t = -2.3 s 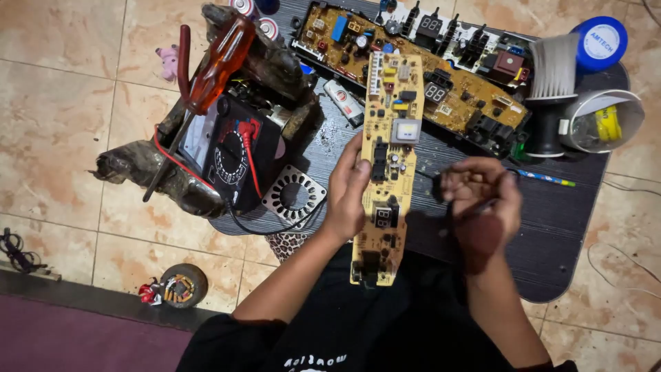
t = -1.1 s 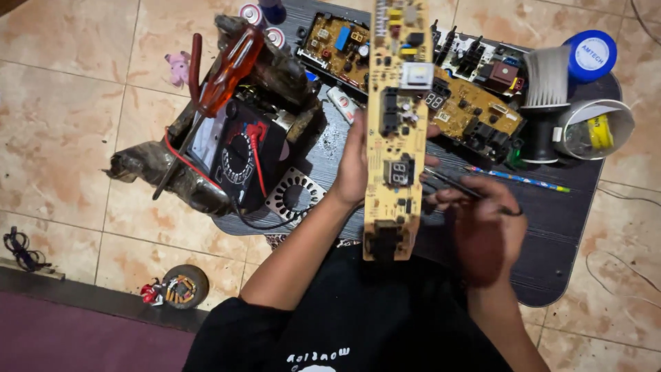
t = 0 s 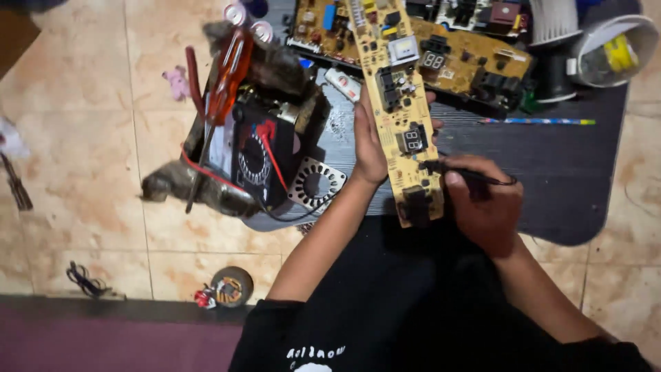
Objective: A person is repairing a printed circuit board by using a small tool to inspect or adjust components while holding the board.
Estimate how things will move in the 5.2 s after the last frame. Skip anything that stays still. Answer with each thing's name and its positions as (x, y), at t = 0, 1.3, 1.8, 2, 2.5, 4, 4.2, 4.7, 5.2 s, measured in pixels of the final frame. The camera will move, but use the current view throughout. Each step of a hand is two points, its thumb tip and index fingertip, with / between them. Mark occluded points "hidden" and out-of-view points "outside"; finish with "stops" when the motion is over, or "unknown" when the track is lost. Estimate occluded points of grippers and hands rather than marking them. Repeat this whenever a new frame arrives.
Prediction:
small black tweezer-like tool with loop end: (470, 176) (496, 209) (478, 226) (481, 220) (471, 220) (480, 208) (476, 214) (473, 211) (472, 201)
left hand: (356, 104)/(378, 69) (351, 100)/(409, 75) (370, 97)/(425, 89) (385, 116)/(414, 102) (382, 143)/(437, 147) (384, 147)/(415, 136) stops
right hand: (450, 171)/(450, 164) (466, 206)/(463, 203) (447, 218)/(448, 210) (444, 212)/(451, 203) (435, 208)/(442, 206) (450, 196)/(449, 194) (445, 201)/(444, 201) (444, 199)/(441, 200) (442, 191)/(440, 191)

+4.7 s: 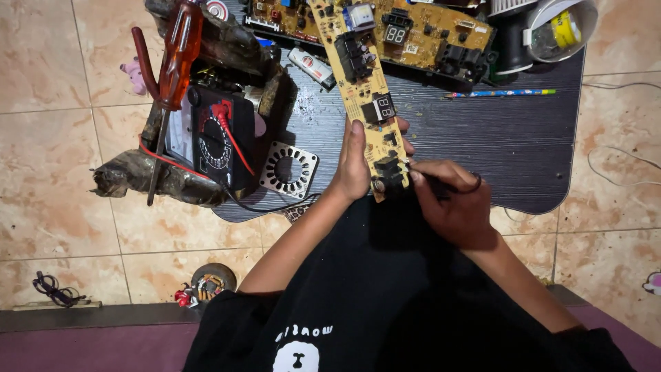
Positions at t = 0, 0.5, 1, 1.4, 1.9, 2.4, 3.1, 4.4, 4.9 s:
long pale yellow circuit board: (360, 65) (359, 67) (364, 68) (361, 65) (357, 66) (358, 67) (355, 67) (355, 66) (331, 74)
small black tweezer-like tool with loop end: (442, 181) (440, 171) (436, 159) (447, 169) (438, 177) (436, 163) (437, 152) (438, 191) (444, 191)
left hand: (354, 124)/(380, 111) (353, 124)/(379, 110) (358, 124)/(383, 112) (355, 124)/(382, 111) (356, 125)/(380, 106) (358, 123)/(379, 108) (353, 123)/(380, 112) (357, 127)/(387, 112) (380, 137)/(408, 118)
right hand: (413, 172)/(410, 173) (410, 163)/(409, 164) (414, 165)/(412, 162) (417, 166)/(414, 167) (411, 167)/(408, 167) (411, 159)/(407, 161) (414, 160)/(412, 156) (412, 179)/(413, 175) (419, 179)/(421, 175)

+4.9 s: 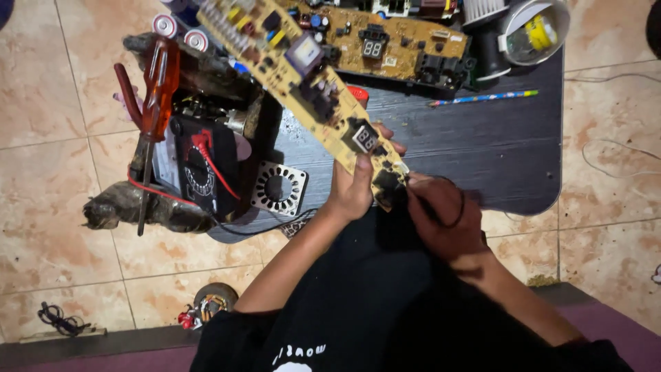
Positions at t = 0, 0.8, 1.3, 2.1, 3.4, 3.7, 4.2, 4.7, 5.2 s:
small black tweezer-like tool with loop end: (430, 202) (432, 191) (435, 198) (427, 196) (440, 188) (440, 191) (440, 200) (432, 198) (431, 196)
left hand: (359, 154)/(389, 132) (357, 154)/(385, 131) (353, 150)/(387, 125) (360, 151)/(384, 126) (345, 145)/(382, 125) (342, 145)/(381, 126) (338, 146)/(379, 127) (342, 145)/(377, 130) (339, 137)/(381, 124)
right hand: (405, 191)/(406, 187) (405, 179)/(406, 179) (408, 191)/(408, 181) (407, 185)/(405, 177) (417, 178)/(412, 173) (417, 182)/(411, 173) (411, 192)/(409, 182) (407, 190)/(405, 180) (405, 186)/(402, 176)

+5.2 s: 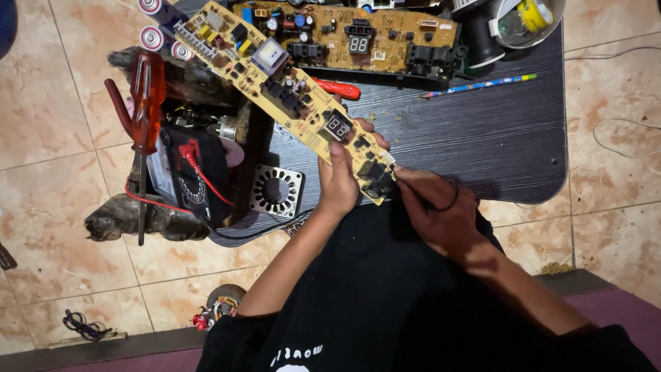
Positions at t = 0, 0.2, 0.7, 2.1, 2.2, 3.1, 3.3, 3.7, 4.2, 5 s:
left hand: (324, 140)/(367, 124) (323, 138)/(371, 122) (327, 147)/(369, 129) (333, 146)/(371, 131) (334, 146)/(367, 131) (327, 145)/(367, 131) (333, 145)/(366, 130) (348, 156)/(375, 131) (337, 148)/(373, 126) (337, 146)/(374, 126)

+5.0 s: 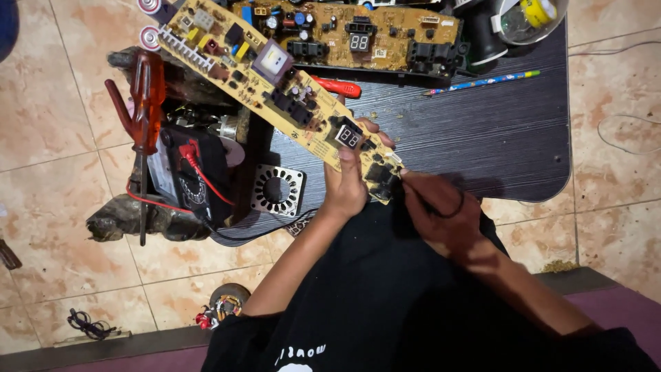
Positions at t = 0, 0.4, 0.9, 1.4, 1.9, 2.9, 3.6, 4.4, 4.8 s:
left hand: (337, 147)/(375, 126) (339, 147)/(375, 128) (339, 142)/(377, 125) (341, 142)/(377, 126) (338, 137)/(371, 126) (336, 135)/(373, 124) (344, 137)/(373, 129) stops

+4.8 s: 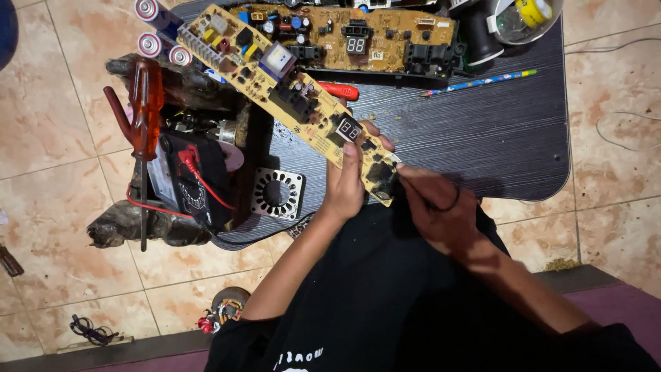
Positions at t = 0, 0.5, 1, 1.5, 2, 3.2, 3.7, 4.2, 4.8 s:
long pale yellow circuit board: (289, 97) (295, 96) (286, 98) (286, 99) (288, 97) (292, 96) (320, 58) (473, 39) (325, 54)
small black tweezer-like tool with loop end: (424, 194) (430, 184) (440, 192) (430, 195) (429, 197) (435, 198) (443, 166) (458, 169) (468, 186)
left hand: (346, 139)/(377, 130) (348, 141)/(376, 132) (338, 142)/(371, 133) (342, 139)/(374, 128) (349, 141)/(376, 129) (337, 148)/(369, 133) (359, 120)/(370, 79) (388, 149)/(372, 66) (321, 100)/(390, 108)
right hand: (399, 180)/(396, 171) (407, 173)/(405, 168) (411, 180)/(405, 174) (404, 188)/(402, 177) (405, 182)/(402, 174) (403, 187)/(404, 176) (428, 168)/(421, 158) (433, 169)/(425, 160) (441, 172)/(442, 171)

